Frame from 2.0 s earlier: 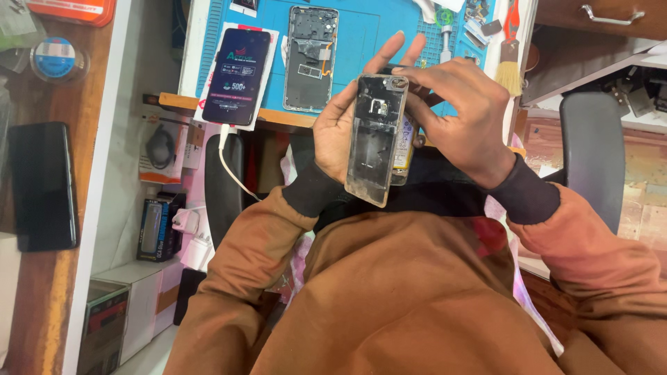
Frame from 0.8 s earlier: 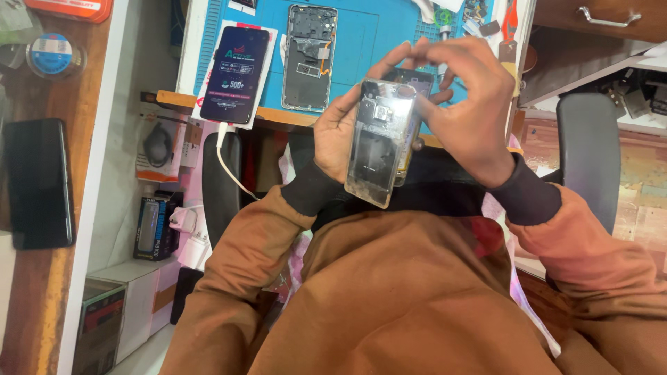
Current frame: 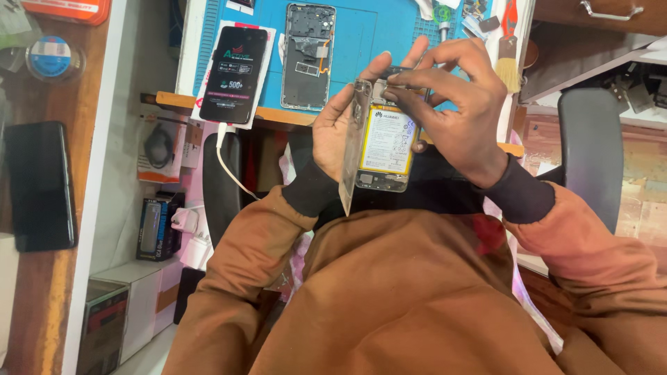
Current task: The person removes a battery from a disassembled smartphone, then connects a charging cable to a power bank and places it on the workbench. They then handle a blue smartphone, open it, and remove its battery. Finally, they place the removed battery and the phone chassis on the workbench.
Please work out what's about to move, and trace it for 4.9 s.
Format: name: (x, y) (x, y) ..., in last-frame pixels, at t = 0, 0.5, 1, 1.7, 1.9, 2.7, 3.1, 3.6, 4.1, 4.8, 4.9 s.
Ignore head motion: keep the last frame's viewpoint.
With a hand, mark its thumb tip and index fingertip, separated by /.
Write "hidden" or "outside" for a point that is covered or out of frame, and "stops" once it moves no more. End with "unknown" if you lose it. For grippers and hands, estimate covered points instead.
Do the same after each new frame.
opened Huawei phone with yellow-edged battery: (390, 132) (388, 133) (388, 132) (389, 132) (389, 128) (385, 124) (383, 121) (383, 120) (388, 120) (392, 123) (394, 122)
left hand: (354, 86)/(388, 60) (350, 84)/(389, 59) (348, 82)/(387, 63) (347, 87)/(388, 64) (344, 83)/(387, 57) (338, 82)/(379, 59) (333, 81)/(373, 55) (329, 81)/(372, 57) (331, 83)/(380, 58) (336, 81)/(390, 65) (337, 79)/(392, 61)
right hand: (391, 93)/(398, 76) (390, 100)/(396, 75) (401, 93)/(398, 75) (394, 101)/(405, 70) (418, 78)/(420, 45) (419, 101)/(419, 92) (415, 108)/(414, 94) (411, 101)/(415, 88) (421, 75)/(424, 62) (416, 87)/(413, 73) (415, 86)/(413, 71)

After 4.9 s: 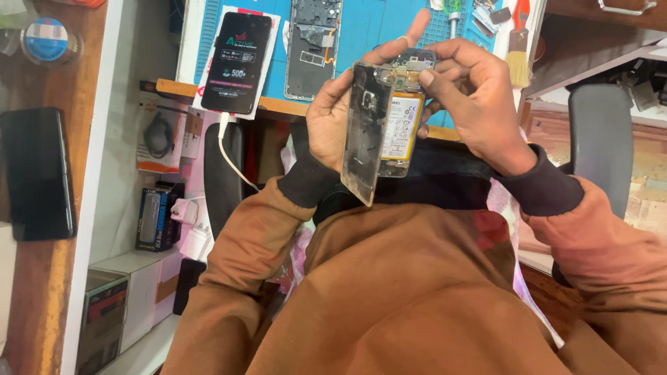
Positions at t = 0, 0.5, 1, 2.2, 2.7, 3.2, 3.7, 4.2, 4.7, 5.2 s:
opened Huawei phone with yellow-edged battery: (401, 112) (448, 67) (414, 93) (398, 110) (398, 110) (399, 107) (400, 106) (408, 106) (415, 99) (413, 100)
dark glossy phone back cover: (365, 133) (339, 84) (354, 104) (351, 111) (348, 108) (351, 108) (350, 108) (354, 108) (355, 98) (356, 101)
left hand: (345, 66)/(401, 48) (314, 32)/outside (384, 61)/(389, 57) (389, 76)/(392, 82) (386, 77)/(389, 83) (386, 75)/(378, 87) (387, 73)/(386, 82) (370, 57)/(393, 66) (326, 37)/(354, 4) (373, 53)/(379, 28)
right hand: (424, 75)/(422, 60) (494, 35)/(494, 9) (451, 61)/(451, 37) (429, 73)/(423, 50) (431, 72)/(421, 52) (434, 68)/(420, 55) (427, 73)/(417, 52) (435, 68)/(420, 52) (445, 62)/(435, 46) (442, 65)/(434, 45)

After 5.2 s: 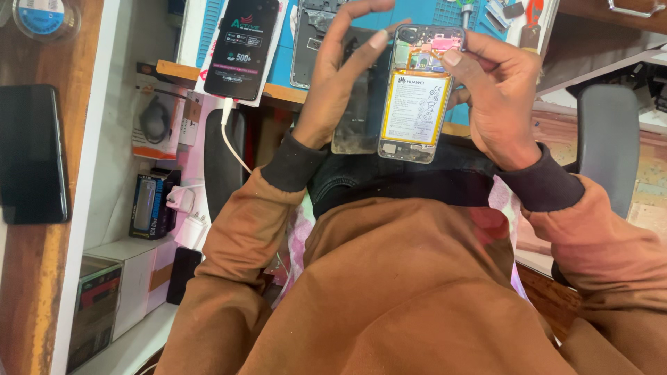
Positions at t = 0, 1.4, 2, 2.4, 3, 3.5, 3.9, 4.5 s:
opened Huawei phone with yellow-edged battery: (418, 93) (412, 98) (413, 103) (411, 105) (417, 100) (440, 40) (419, 58) (412, 58)
dark glossy phone back cover: (360, 92) (365, 111) (351, 84) (353, 81) (347, 89) (338, 81) (345, 73) (348, 78)
left hand: (380, 41)/(387, 15) (400, 57)/(392, 65) (399, 63)/(394, 35) (391, 52)/(386, 36) (370, 41)/(370, 34) (333, 19)/(335, 13) (317, 18)/(326, 13) (338, 15)/(343, 8)
right hand: (451, 56)/(442, 35) (446, 60)/(437, 43) (448, 64)/(441, 43) (445, 66)/(436, 46) (458, 56)/(445, 42) (482, 6)/outside (440, 31)/(442, 9) (429, 51)/(438, 15)

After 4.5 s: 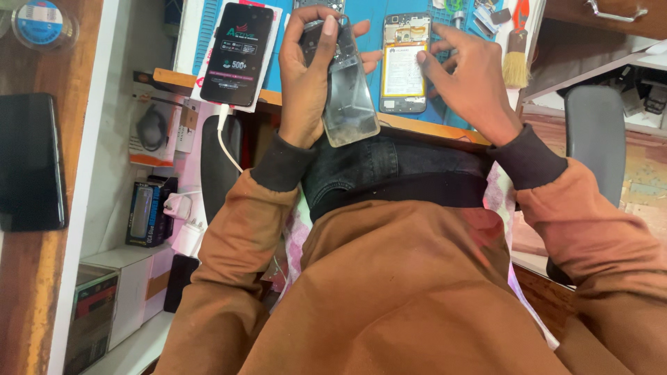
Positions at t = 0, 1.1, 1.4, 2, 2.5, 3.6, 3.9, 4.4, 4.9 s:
dark glossy phone back cover: (343, 83) (354, 50) (357, 51) (365, 52) stops
silver precision screwdriver: (459, 23) (457, 44) (461, 3) outside outside outside (469, 2) outside (460, 1)
left hand: (333, 23)/(337, 17) (375, 1)/outside unknown
right hand: (421, 57)/(429, 23) (449, 53)/(465, 47) (461, 10)/outside (449, 13)/outside (451, 11)/outside (475, 1)/outside (465, 14)/outside (459, 14)/outside (439, 13)/outside

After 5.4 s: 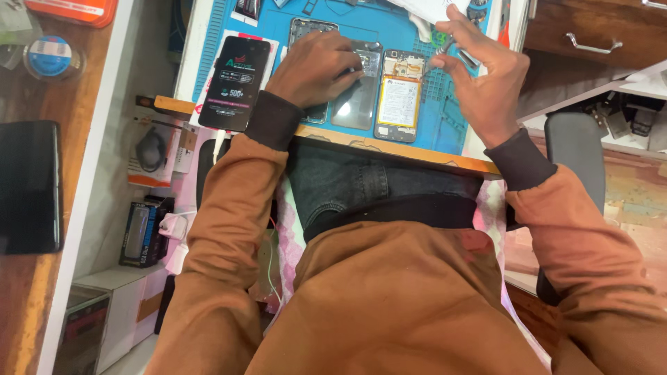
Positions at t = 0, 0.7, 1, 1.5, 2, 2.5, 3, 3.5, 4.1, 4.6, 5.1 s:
silver precision screwdriver: (444, 48) (442, 53) (440, 48) (445, 36) (465, 30) hidden hidden hidden hidden hidden hidden
left hand: (360, 75)/(354, 67) (377, 79)/(369, 72) (390, 85)/(381, 79) (393, 81)/(390, 70) (382, 86)/(371, 78) (354, 97)/(345, 85) (354, 101)/(346, 86) (354, 101)/(348, 85) (353, 70)/(345, 63) (354, 70)/(348, 60) (339, 47)/(331, 41)
right hand: (438, 53)/(445, 19) (464, 46)/(449, 26) (453, 48)/(450, 22) (433, 55)/(454, 3) (450, 45)/outside (418, 74)/(423, 69) (416, 73)/(425, 69) (415, 82)/(423, 75) (408, 81)/(416, 74) (390, 84)/(403, 72) (396, 76)/(401, 73)

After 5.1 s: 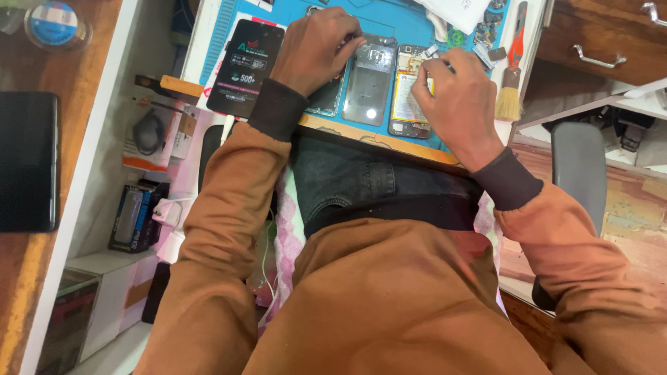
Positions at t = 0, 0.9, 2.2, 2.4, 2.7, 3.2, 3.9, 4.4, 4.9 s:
white paper packet with handwriting: (456, 10) (456, 10) outside outside outside outside outside (404, 28) (408, 55)
left hand: (360, 42)/(353, 36) (368, 38)/(377, 30) (380, 42)/(381, 33) (380, 42)/(382, 33) (380, 43)/(382, 34) (406, 20)/outside (404, 7)/outside (400, 53)/outside (401, 64)/(402, 10)
right hand: (416, 77)/(422, 75) (439, 32)/outside (469, 0)/(475, 5) (465, 7)/(472, 4) outside (469, 0)/(467, 5) outside (447, 57)/(451, 40) (435, 85)/(444, 62)

